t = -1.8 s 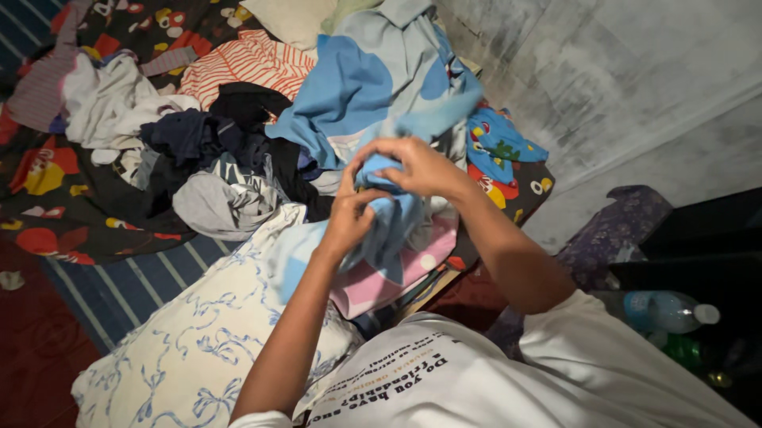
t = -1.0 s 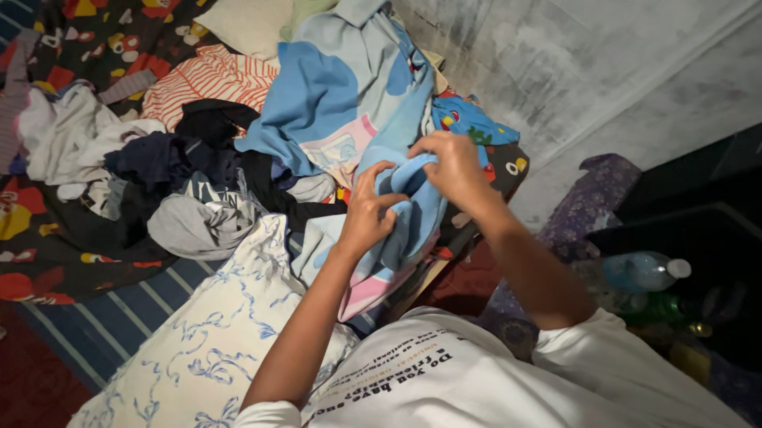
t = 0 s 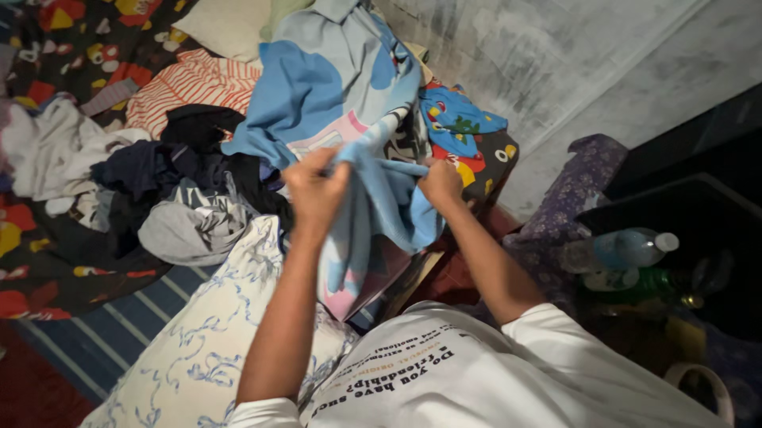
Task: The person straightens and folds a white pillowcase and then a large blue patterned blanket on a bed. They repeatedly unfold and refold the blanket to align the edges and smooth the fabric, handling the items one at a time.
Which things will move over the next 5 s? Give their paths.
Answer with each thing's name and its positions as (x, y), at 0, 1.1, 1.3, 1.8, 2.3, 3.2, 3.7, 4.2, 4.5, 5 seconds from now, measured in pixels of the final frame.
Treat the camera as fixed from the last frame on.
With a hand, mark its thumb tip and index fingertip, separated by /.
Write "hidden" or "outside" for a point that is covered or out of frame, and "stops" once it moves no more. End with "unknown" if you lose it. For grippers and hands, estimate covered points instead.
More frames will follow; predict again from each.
large blue patterned blanket: (355, 149) (368, 163) (372, 162) (370, 148) (367, 153) (347, 149) (376, 152) (357, 156) (366, 155) (351, 136)
left hand: (342, 160)/(339, 144) (363, 225)/(351, 202) (335, 214)/(324, 207) (373, 228)/(371, 220) (355, 198)/(356, 194) (376, 169)/(373, 158) (377, 190)/(372, 190) (282, 127)/(278, 133) (249, 114)/(249, 123) (298, 144)/(293, 145)
right hand: (424, 174)/(421, 167) (541, 64)/(529, 61) (515, 94)/(507, 82) outside (473, 81)/(471, 74) (385, 182)/(384, 171) (493, 100)/(474, 89) (479, 173)/(465, 150) (544, 101)/(553, 86) (398, 196)/(392, 190)

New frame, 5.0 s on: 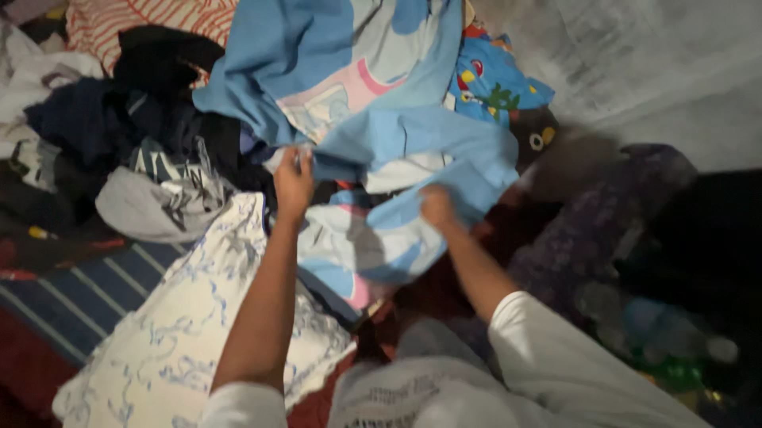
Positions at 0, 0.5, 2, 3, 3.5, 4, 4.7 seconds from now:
large blue patterned blanket: (375, 131) (374, 128) (373, 133) (390, 171) (382, 183) (378, 148) (309, 225)
left hand: (308, 150)/(301, 148) (300, 175)/(302, 182) (308, 163)/(302, 174) (412, 219)/(401, 207) (405, 267)/(403, 229) (389, 271)/(395, 265) outside
right hand: (422, 200)/(416, 191) (430, 248)/(428, 245) (451, 226)/(455, 228) (401, 206)/(400, 197) (413, 208)/(416, 212) (405, 205)/(394, 211) (371, 219)/(389, 183)

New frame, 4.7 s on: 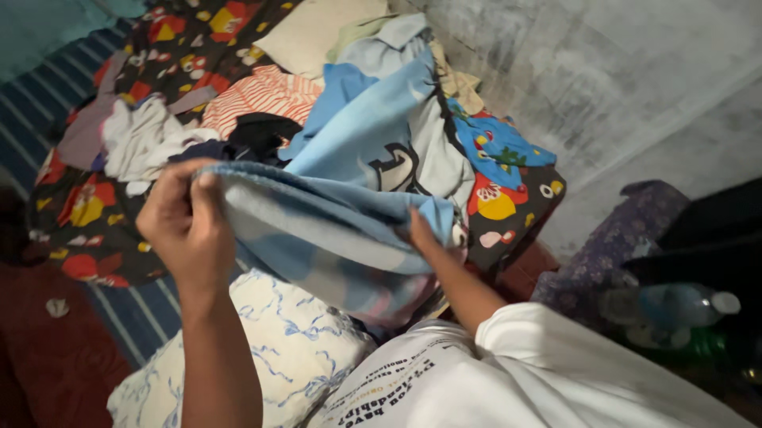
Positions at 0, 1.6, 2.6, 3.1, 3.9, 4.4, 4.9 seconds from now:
large blue patterned blanket: (351, 184) (362, 184) (382, 189) (387, 165) (401, 167) stops
left hand: (208, 168)/(220, 173) (168, 222)/(166, 223) (280, 181)/(283, 181) (414, 216)/(403, 195) (437, 210)/(431, 201) (455, 221)/(452, 213) (460, 227)/(467, 218)
right hand: (391, 226)/(407, 200) (600, 116)/(606, 122) (562, 174)/(572, 165) (411, 215)/(421, 211) (463, 208)/(467, 203) (471, 217)/(474, 212) (503, 228)/(507, 224)

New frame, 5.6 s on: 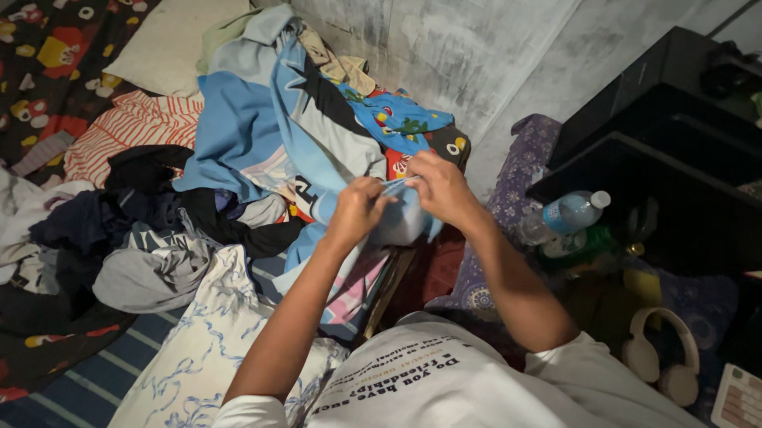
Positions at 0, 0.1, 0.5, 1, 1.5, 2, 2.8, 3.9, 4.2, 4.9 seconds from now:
large blue patterned blanket: (310, 160) (304, 159) (338, 169) (364, 180) (328, 174) (302, 157) (333, 161) (215, 238) (173, 281) (309, 188)
left hand: (393, 199)/(386, 191) (401, 205)/(387, 199) (400, 220)/(397, 212) (362, 163)/(363, 160) (319, 176)/(320, 171) (354, 179)/(355, 171) (416, 187)/(412, 175) (14, 278)/outside outside (255, 209)/(249, 212)
right hand: (408, 181)/(412, 174) (413, 180)/(418, 176) (526, 178)/(530, 183) (556, 149)/(562, 146) (467, 94)/(469, 103) (355, 189)/(354, 168) (447, 163)/(456, 158) (298, 154)/(296, 152) (252, 153)/(251, 149) (480, 13)/(480, 16)

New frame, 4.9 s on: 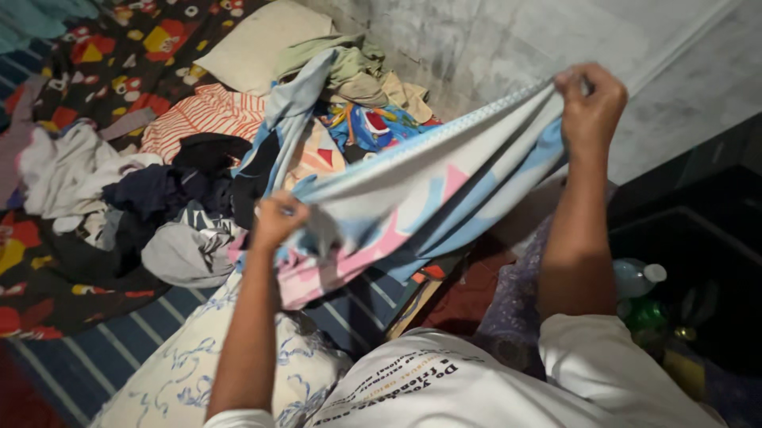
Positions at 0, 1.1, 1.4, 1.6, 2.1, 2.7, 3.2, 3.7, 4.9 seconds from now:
large blue patterned blanket: (363, 202) (315, 211) (316, 208) (316, 208) (317, 206) (338, 212) (335, 216) (300, 209) (325, 204)
left hand: (307, 210)/(300, 212) (374, 205)/(372, 198) (384, 200)/(378, 185) (374, 206)/(374, 194) (368, 223)/(362, 222) (312, 214)/(308, 217) (317, 213)/(312, 209) (354, 211)/(354, 204) (378, 221)/(374, 212)
right hand: (561, 80)/(560, 83) (407, 183)/(398, 178) (410, 188)/(402, 182) (411, 183)/(404, 178) (407, 171)/(402, 165) (458, 149)/(464, 141) (466, 143)/(474, 137) (362, 222)/(353, 196) (416, 178)/(427, 175)

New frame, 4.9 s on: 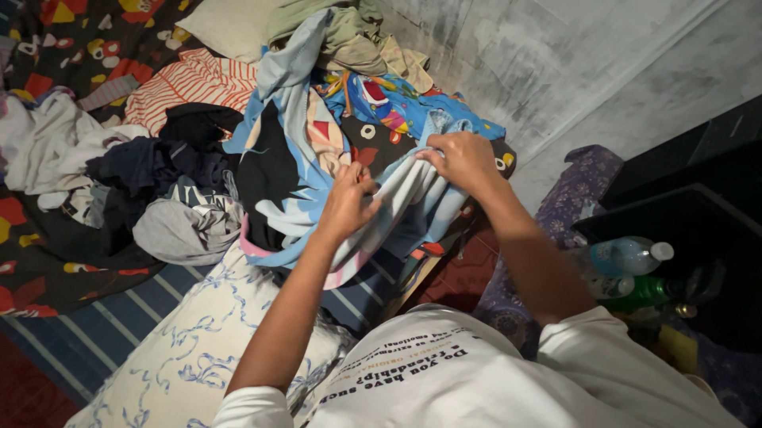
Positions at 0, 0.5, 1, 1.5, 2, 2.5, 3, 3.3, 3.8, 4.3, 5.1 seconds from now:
large blue patterned blanket: (321, 184) (321, 187) (343, 187) (337, 212) (349, 199) (353, 192) (375, 159) (386, 145) (378, 165) (174, 237) (289, 218)
left hand: (379, 202)/(374, 191) (375, 194)/(369, 195) (345, 231)/(341, 222) (334, 231)/(334, 216) (374, 241)/(386, 230) (341, 176)/(335, 173) (346, 175)/(332, 179) (406, 186)/(400, 180) (245, 125)/(241, 132) outside (281, 211)/(269, 215)
right hand: (418, 154)/(430, 150) (402, 144)/(417, 143) (458, 140)/(463, 135) (455, 247)/(443, 243) (464, 283)/(459, 279) (486, 204)/(489, 200) (527, 45)/(524, 45) (626, 28)/(614, 27) (513, 88)/(516, 83) (330, 158)/(312, 149) (404, 142)/(409, 122)

